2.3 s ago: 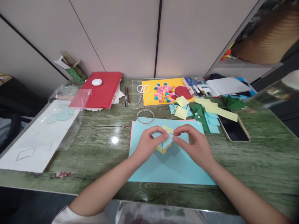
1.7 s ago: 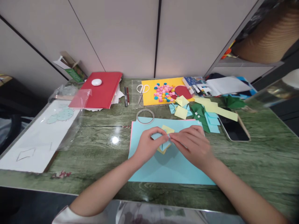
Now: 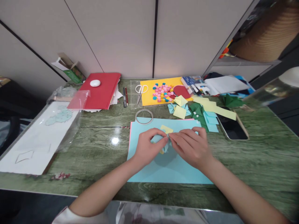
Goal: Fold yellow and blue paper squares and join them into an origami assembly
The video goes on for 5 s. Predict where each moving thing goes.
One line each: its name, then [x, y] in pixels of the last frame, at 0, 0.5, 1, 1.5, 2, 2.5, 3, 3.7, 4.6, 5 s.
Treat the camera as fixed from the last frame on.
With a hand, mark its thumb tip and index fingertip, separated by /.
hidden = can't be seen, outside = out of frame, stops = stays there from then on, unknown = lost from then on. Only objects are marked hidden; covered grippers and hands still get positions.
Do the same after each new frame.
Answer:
folded blue paper piece: [166, 145] [166, 147] [166, 145] [166, 147] [166, 146] [167, 147] [167, 146] [170, 141] [172, 135] [172, 134]
right hand: [173, 139]/[170, 138] [172, 142]/[168, 140] [173, 139]/[171, 137] [172, 139]/[171, 138] [173, 140]/[171, 139] [174, 139]/[173, 140] [174, 137]/[174, 139] [177, 132]/[172, 130] [176, 141]/[170, 126] [175, 142]/[167, 126]

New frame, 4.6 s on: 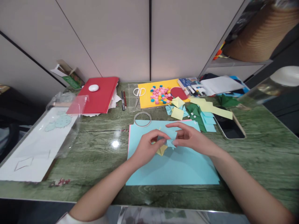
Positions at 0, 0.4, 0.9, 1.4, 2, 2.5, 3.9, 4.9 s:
folded blue paper piece: [170, 137] [169, 136] [170, 136] [169, 136] [167, 139] [167, 140] [165, 137] [167, 129]
left hand: [166, 140]/[169, 140] [165, 141]/[171, 141] [165, 141]/[170, 141] [166, 140]/[169, 139] [165, 139]/[166, 136] [166, 139]/[168, 137] [164, 138]/[166, 133] [159, 131]/[160, 125]
right hand: [173, 142]/[167, 128] [173, 143]/[165, 128] [172, 143]/[166, 127] [172, 146]/[166, 127] [175, 139]/[170, 138] [173, 141]/[169, 139] [171, 136]/[170, 138] [179, 130]/[176, 131]

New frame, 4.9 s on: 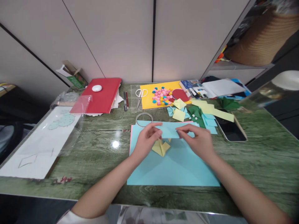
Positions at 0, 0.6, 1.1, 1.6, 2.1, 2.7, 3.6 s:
folded blue paper piece: [169, 130] [177, 118] [169, 127] [164, 135] stops
yellow paper strip: [221, 114] [221, 114] [221, 114] [217, 112] [211, 109] stops
left hand: [161, 132]/[162, 126] [165, 142]/[166, 136] [163, 131]/[163, 127] [163, 133]/[161, 129] stops
right hand: [180, 131]/[178, 132] [187, 122]/[184, 120] [180, 129]/[176, 127] [224, 116]/[222, 113] unknown

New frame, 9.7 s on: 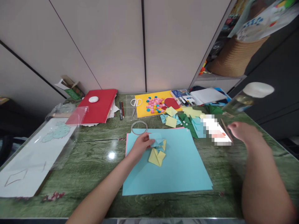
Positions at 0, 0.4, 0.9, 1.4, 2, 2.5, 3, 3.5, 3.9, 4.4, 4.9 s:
folded blue paper piece: [158, 143] [158, 143] [158, 141] [171, 128] [169, 128] [169, 127] [166, 129] [171, 125] [173, 124] [164, 127] [171, 123]
yellow and blue origami assembly: [158, 155] [158, 155] [158, 155] [159, 154] [159, 158] [166, 158] [168, 162] [165, 150] [164, 157] [163, 156] [160, 150]
left hand: [156, 140]/[155, 137] [156, 140]/[155, 138] [158, 143]/[158, 139] [161, 150]/[159, 145] [162, 157]/[164, 151] [160, 152]/[159, 150] [162, 161]/[161, 152] [159, 146]/[159, 140] [158, 144]/[159, 142] [161, 147]/[160, 145] [161, 146]/[161, 140]
right hand: [228, 125]/[230, 127] [184, 126]/[182, 128] [164, 139]/[162, 134] [175, 129]/[175, 127] [175, 129]/[175, 126] [176, 129]/[175, 125] [172, 131]/[172, 129] [176, 129]/[176, 127] [178, 129]/[180, 128] [165, 142]/[166, 131] [166, 140]/[169, 128]

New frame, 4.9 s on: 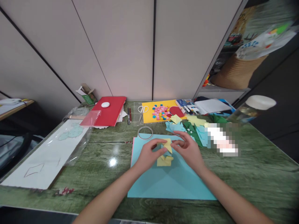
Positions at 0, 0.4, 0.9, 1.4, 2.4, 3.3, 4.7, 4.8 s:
folded blue paper piece: [177, 128] [178, 128] [177, 127] [178, 127] [191, 108] [197, 109] [172, 140] [171, 140]
yellow and blue origami assembly: [166, 154] [165, 151] [164, 152] [164, 153] [163, 157] [162, 156] [158, 148] [158, 148]
left hand: [167, 149]/[167, 144] [164, 147]/[166, 142] [167, 151]/[167, 146] [166, 153]/[169, 148] [166, 154]/[167, 152] [165, 153]/[165, 151] [159, 144]/[161, 144] [159, 144]/[161, 144]
right hand: [172, 144]/[174, 133] [172, 144]/[175, 132] [172, 144]/[175, 132] [171, 144]/[175, 131] [178, 120]/[186, 108] [189, 120]/[192, 112] [179, 147]/[177, 139] [178, 150]/[175, 143]

